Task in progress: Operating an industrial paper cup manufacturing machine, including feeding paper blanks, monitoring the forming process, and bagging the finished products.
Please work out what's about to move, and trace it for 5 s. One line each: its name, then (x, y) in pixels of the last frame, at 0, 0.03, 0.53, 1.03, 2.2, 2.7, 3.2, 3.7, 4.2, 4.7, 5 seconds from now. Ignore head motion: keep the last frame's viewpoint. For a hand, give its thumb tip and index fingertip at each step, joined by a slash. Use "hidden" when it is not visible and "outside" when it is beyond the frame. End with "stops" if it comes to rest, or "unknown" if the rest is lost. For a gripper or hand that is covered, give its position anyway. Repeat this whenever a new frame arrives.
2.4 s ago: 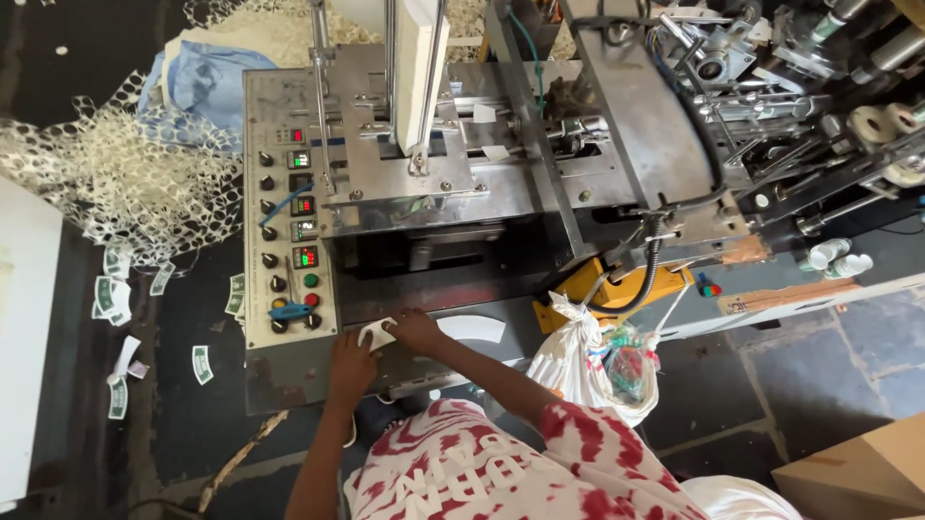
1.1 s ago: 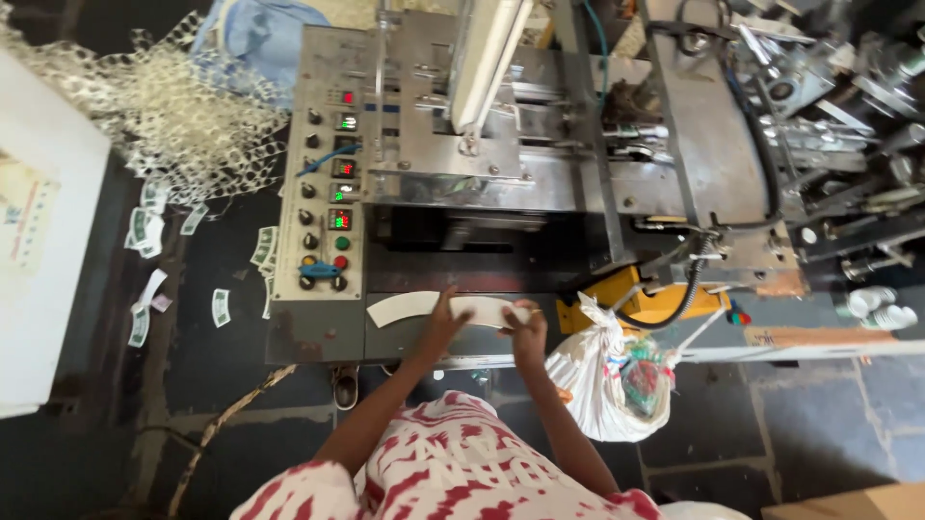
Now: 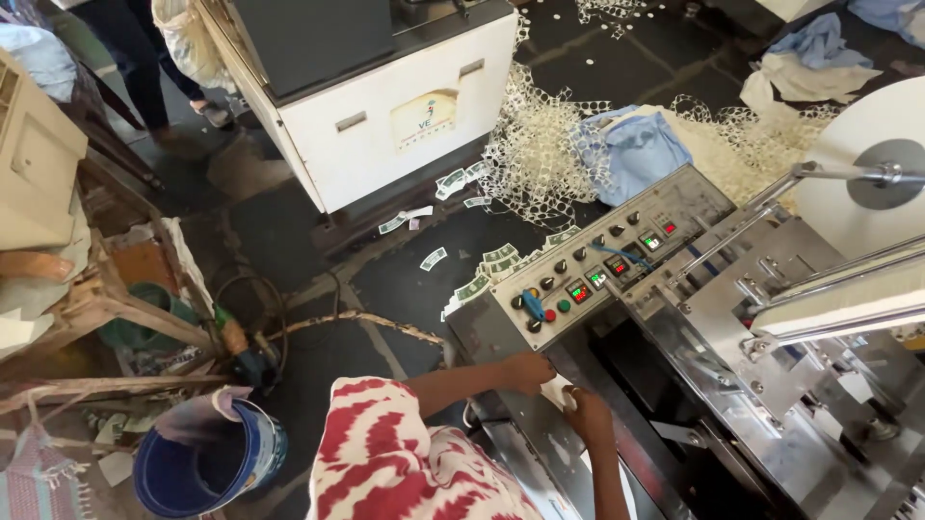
stack of white curved paper blanks: (626, 488) (626, 488) (626, 488) (626, 488) (626, 488) (626, 488) (626, 488) (629, 468) (624, 468) (622, 469) (616, 459)
thin bunch of white paper blanks: hidden hidden (547, 433) (573, 430) (515, 410) (537, 422) (562, 436) hidden hidden hidden hidden
left hand: (535, 389)/(545, 378) (536, 388)/(546, 378) (524, 437)/(538, 424) (533, 416)/(553, 412) (498, 410)/(515, 391) unknown
right hand: (564, 408)/(564, 387) (565, 409)/(565, 388) (544, 450)/(560, 436) (573, 433)/(600, 436) (518, 435)/(530, 412) (527, 425)/(540, 420) (557, 439)/(578, 433) (622, 472)/(640, 471) outside (786, 473)/(788, 447) (579, 483)/(624, 458)

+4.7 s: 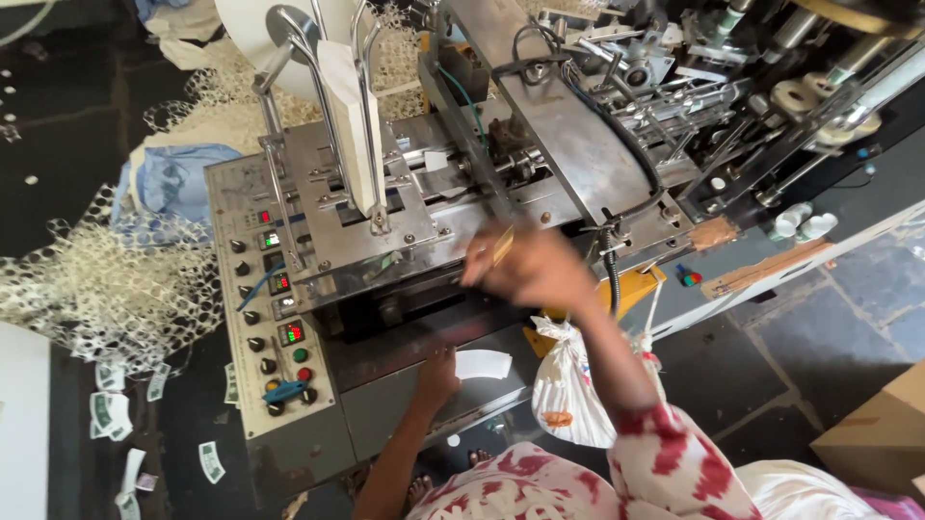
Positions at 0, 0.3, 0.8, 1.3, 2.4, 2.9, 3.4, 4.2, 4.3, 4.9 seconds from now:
stack of white curved paper blanks: (478, 364) (470, 367) (469, 390) (457, 384) (384, 469) (434, 435) (417, 381) (449, 409) (448, 407) (436, 400)
left hand: (453, 375)/(453, 345) (445, 379)/(447, 352) (448, 398)/(455, 371) (428, 400)/(429, 378) (390, 374)/(440, 383) (431, 378)/(439, 367) (419, 444)/(409, 363) (443, 425)/(434, 397) (444, 420)/(435, 397) (416, 409)/(403, 387)
right hand: (490, 272)/(473, 261) (487, 396)/(475, 348) (472, 404)/(478, 381) (477, 389)/(473, 368) (438, 444)/(428, 430) (449, 399)/(450, 395) (450, 377)/(456, 379) (469, 396)/(462, 386) (467, 394)/(463, 374) (466, 384)/(461, 365)

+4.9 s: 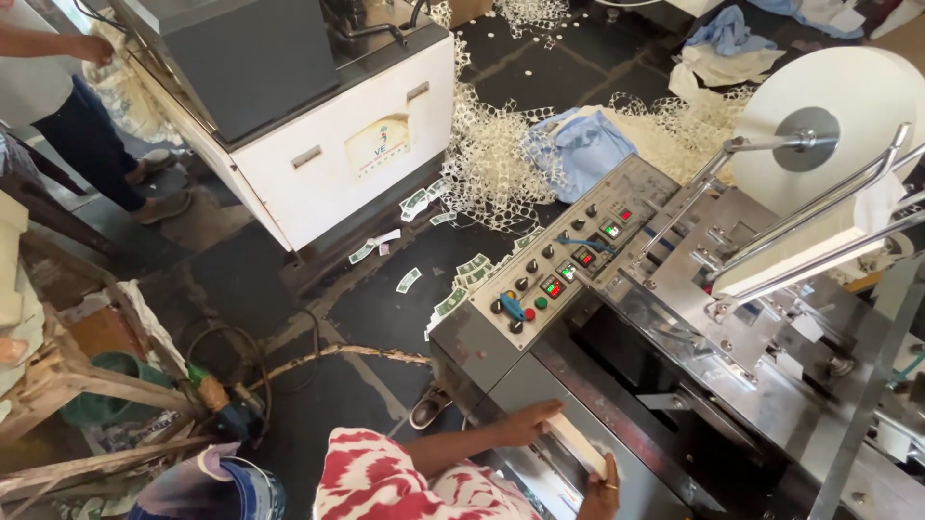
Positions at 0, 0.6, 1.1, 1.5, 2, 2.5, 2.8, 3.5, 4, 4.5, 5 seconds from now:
stack of white curved paper blanks: (577, 442) (568, 451) (569, 443) (911, 163) (845, 154) (823, 167) (823, 167) hidden hidden hidden hidden
left hand: (552, 425)/(565, 403) (545, 439)/(559, 425) (570, 442)/(573, 430) (889, 140)/(908, 134) (837, 154)/(814, 163) (752, 174)/(746, 170) (720, 201)/(719, 198) outside outside outside outside
right hand: (594, 468)/(609, 453) (587, 483)/(603, 467) (596, 480)/(601, 466) (590, 478)/(593, 465) (581, 474)/(585, 461) (580, 472)/(583, 459) (574, 464)/(575, 452) outside outside unknown

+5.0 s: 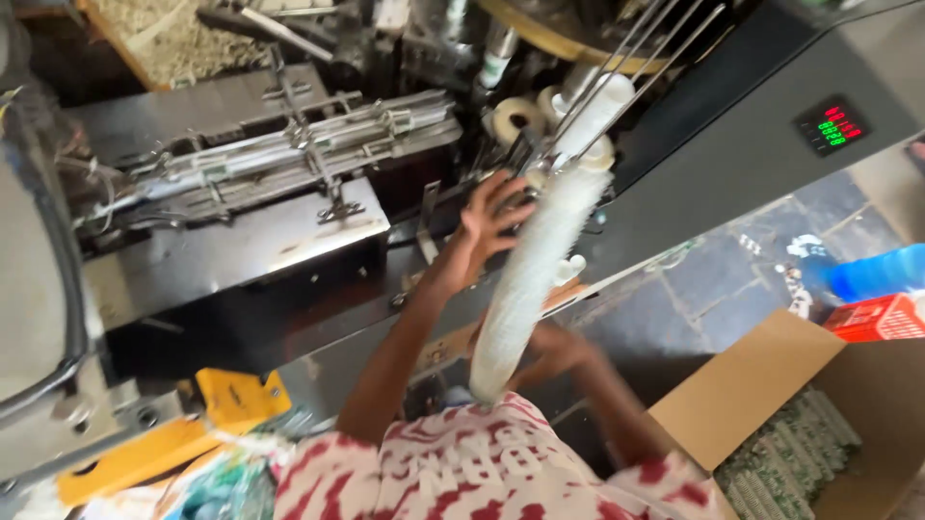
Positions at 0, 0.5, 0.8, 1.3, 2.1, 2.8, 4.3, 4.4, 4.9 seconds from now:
long stack of nested paper cups: (532, 282) (447, 371) (431, 371) (386, 380) (411, 368) (344, 377) (324, 389) stops
green printed paper cup: hidden hidden hidden (395, 228) (375, 254) (375, 254) (376, 298) (380, 300) (398, 314)
left hand: (476, 223)/(507, 194) (438, 288)/(477, 290) (422, 295)/(461, 291) (332, 305)/(377, 283) (413, 328)/(443, 313) (324, 399)/(318, 376) (387, 320)/(351, 295) (389, 315)/(359, 290) (389, 315)/(389, 306)
right hand: (515, 386)/(482, 339) (484, 289)/(464, 260) (461, 298)/(449, 279) (403, 238)/(404, 224) (421, 301)/(410, 289) (407, 359)/(407, 371) (387, 300)/(384, 303) (392, 304)/(390, 309) (403, 310)/(399, 289)

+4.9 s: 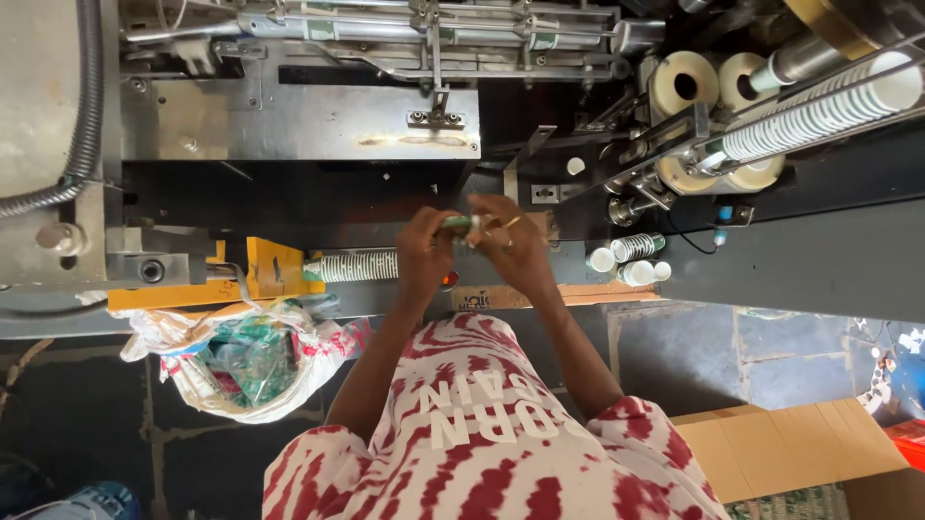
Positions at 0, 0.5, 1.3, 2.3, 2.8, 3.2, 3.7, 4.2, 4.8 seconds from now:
green printed paper cup: (461, 227) (416, 263) hidden hidden hidden hidden hidden hidden hidden
clear plastic sleeve with green print: hidden hidden hidden hidden hidden hidden hidden (233, 340) (285, 333)
left hand: (451, 224)/(454, 215) (410, 262)/(406, 255) (291, 361)/(273, 374) (302, 346)/(297, 340) (315, 259)/(239, 208) unknown
right hand: (472, 229)/(473, 203) (421, 269)/(415, 246) (421, 190)/(417, 185) (370, 326)/(367, 322) (405, 144)/(399, 93) (384, 224)/(371, 202) (405, 273)/(395, 264) (368, 306)/(360, 299) (323, 323)/(304, 310)

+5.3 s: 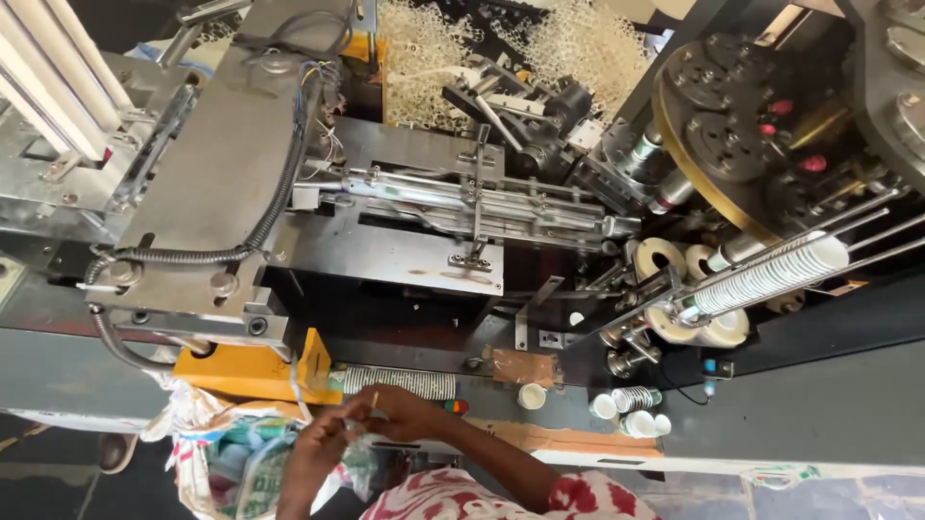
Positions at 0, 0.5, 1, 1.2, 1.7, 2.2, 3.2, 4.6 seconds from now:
clear plastic sleeve with green print: (354, 441) (421, 419) (447, 396) (425, 378) (486, 359) (441, 390) (456, 438) (403, 423)
left hand: (345, 429)/(347, 410) (402, 433)/(402, 373) (342, 404)/(342, 403) (322, 385)/(320, 380) (478, 432)/(478, 408) (345, 367)/(350, 365) (428, 397)/(428, 398) (363, 400)/(360, 391)
right hand: (357, 429)/(346, 414) (446, 402)/(444, 393) (543, 374)/(554, 366) (520, 368)/(523, 354) (510, 318)/(482, 324) (529, 390)/(529, 373) (447, 416)/(449, 404) (438, 407)/(440, 368)

